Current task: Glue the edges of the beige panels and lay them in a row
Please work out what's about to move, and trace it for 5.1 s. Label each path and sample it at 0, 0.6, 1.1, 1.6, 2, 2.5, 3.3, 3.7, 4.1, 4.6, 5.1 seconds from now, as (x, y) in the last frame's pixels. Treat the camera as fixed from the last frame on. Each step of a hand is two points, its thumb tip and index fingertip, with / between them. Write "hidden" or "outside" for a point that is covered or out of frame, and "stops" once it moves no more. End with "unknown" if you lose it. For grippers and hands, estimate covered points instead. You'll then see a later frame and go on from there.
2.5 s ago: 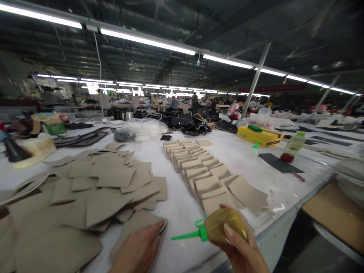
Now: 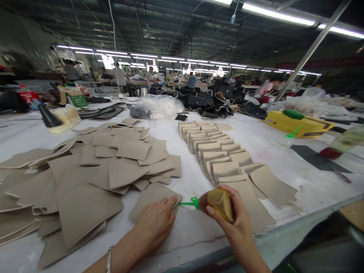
amber glue bottle with green nozzle: (216, 204) (214, 218) (211, 223) (214, 225) (215, 224) (212, 230) (218, 209) (218, 206) (218, 210) (218, 214) (220, 208)
right hand: (210, 206)/(219, 190) (209, 216)/(216, 197) (208, 223)/(214, 203) (210, 229)/(216, 207) (211, 229)/(217, 206) (209, 234)/(215, 210) (213, 213)/(224, 196) (213, 209)/(223, 194) (214, 210)/(222, 196) (216, 214)/(223, 201) (217, 207)/(226, 195)

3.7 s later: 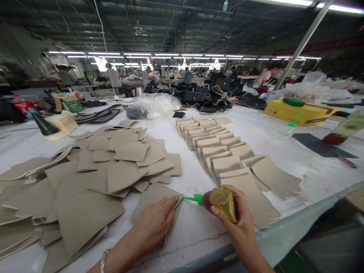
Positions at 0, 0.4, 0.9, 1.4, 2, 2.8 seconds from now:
amber glue bottle with green nozzle: (219, 202) (219, 206) (219, 211) (221, 205) (220, 204) (225, 211)
right hand: (214, 206)/(224, 190) (215, 207)/(223, 192) (217, 211)/(224, 197) (218, 204)/(226, 190) (217, 204)/(228, 189) (225, 206)/(225, 194)

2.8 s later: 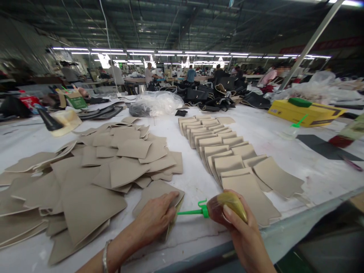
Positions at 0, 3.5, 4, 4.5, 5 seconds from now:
amber glue bottle with green nozzle: (225, 209) (233, 219) (223, 212) (206, 207) (200, 209)
beige panel: (158, 202) (164, 127) stops
beige panel: hidden (151, 221) (139, 217) (139, 214) (138, 214)
left hand: (172, 207)/(180, 196) (166, 207)/(165, 199) (160, 225)/(165, 212) (157, 218)/(169, 210) (156, 219)/(171, 208)
right hand: (225, 204)/(226, 192) (239, 214)/(233, 198) (218, 213)/(226, 191) (198, 211)/(207, 188) (191, 216)/(198, 192)

